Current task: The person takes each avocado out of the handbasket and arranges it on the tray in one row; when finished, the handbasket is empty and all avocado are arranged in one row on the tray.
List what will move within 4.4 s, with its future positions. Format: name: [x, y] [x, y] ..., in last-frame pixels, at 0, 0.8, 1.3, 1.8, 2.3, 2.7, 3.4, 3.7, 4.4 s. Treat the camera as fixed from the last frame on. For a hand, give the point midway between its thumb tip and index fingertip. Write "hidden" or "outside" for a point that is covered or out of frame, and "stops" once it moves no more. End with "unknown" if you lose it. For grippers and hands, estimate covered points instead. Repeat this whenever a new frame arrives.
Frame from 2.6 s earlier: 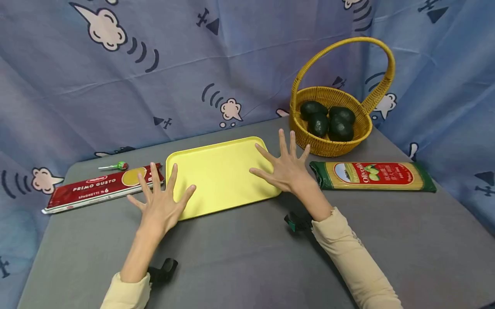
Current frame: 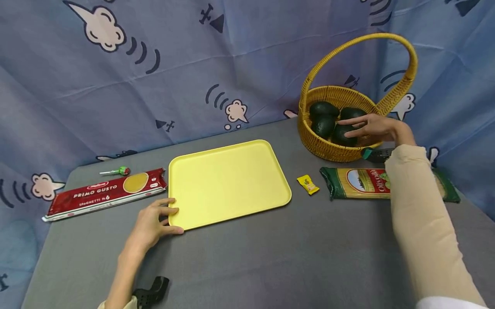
dark green avocado: [345, 136] [354, 133] [354, 129] [343, 132] [299, 141] [258, 148] [209, 154] [192, 160] [174, 161]
right hand: [349, 130] [362, 125] [367, 121] [359, 125] [312, 136] [271, 142] [219, 150] [201, 153] [184, 155]

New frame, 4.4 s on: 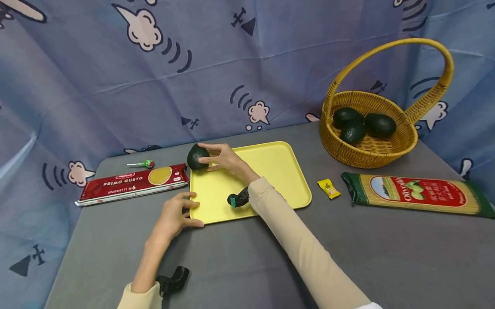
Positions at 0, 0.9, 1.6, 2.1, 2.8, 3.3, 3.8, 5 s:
right hand: [207, 152] [220, 152] [273, 145] [321, 131] [391, 115] [392, 116] [383, 121] [391, 113]

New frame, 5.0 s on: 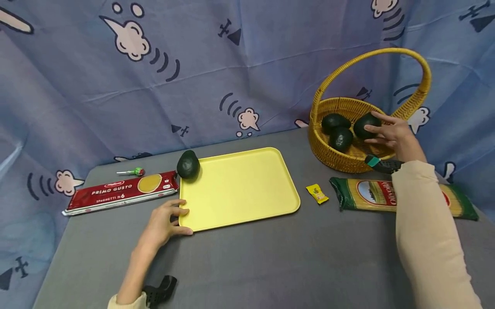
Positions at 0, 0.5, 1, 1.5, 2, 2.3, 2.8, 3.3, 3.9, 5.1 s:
dark green avocado: [367, 126] [365, 124] [359, 124] [323, 142] [289, 153] [270, 156] [239, 161] [217, 161] [210, 159] [211, 159]
right hand: [375, 118] [375, 117] [371, 123] [336, 139] [303, 149] [284, 153] [251, 155] [225, 155] [220, 154] [233, 152]

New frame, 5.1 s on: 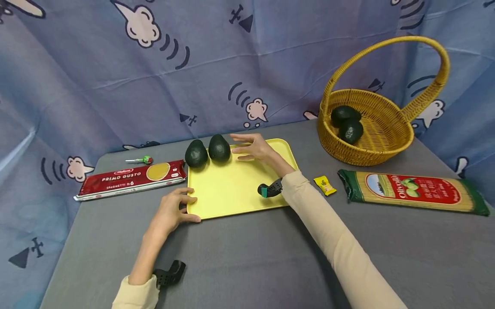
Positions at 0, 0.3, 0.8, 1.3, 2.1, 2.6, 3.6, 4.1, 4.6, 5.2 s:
dark green avocado: [350, 131] [350, 131] [350, 131] [350, 131] [350, 131] [352, 132] [355, 131] [363, 129] [366, 128] [369, 120]
right hand: [241, 143] [254, 142] [308, 134] [355, 118] [377, 125] [368, 124] [367, 123] [373, 123] [375, 122] [383, 119]

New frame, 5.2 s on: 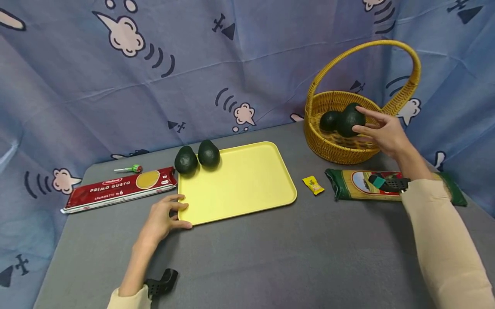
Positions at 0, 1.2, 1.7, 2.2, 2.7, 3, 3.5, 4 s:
dark green avocado: [350, 120] [306, 133] [269, 145] [246, 151] [236, 150] [229, 150] stops
right hand: [363, 119] [317, 135] [280, 145] [257, 147] [246, 145] [239, 146] [240, 145] [248, 142]

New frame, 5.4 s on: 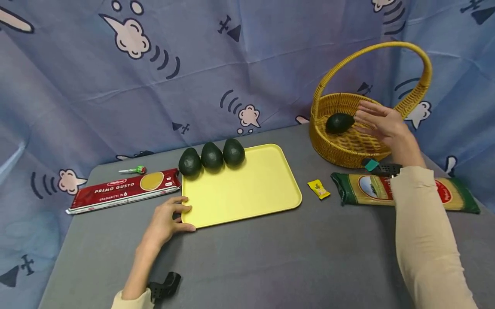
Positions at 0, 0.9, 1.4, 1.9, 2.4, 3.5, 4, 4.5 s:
dark green avocado: [340, 123] [340, 123] [335, 126] [331, 132] [329, 131] [335, 131] [343, 133] [343, 125]
right hand: [363, 107] [359, 112] [357, 118] [347, 122] [339, 124] [347, 125] [354, 127] [355, 121]

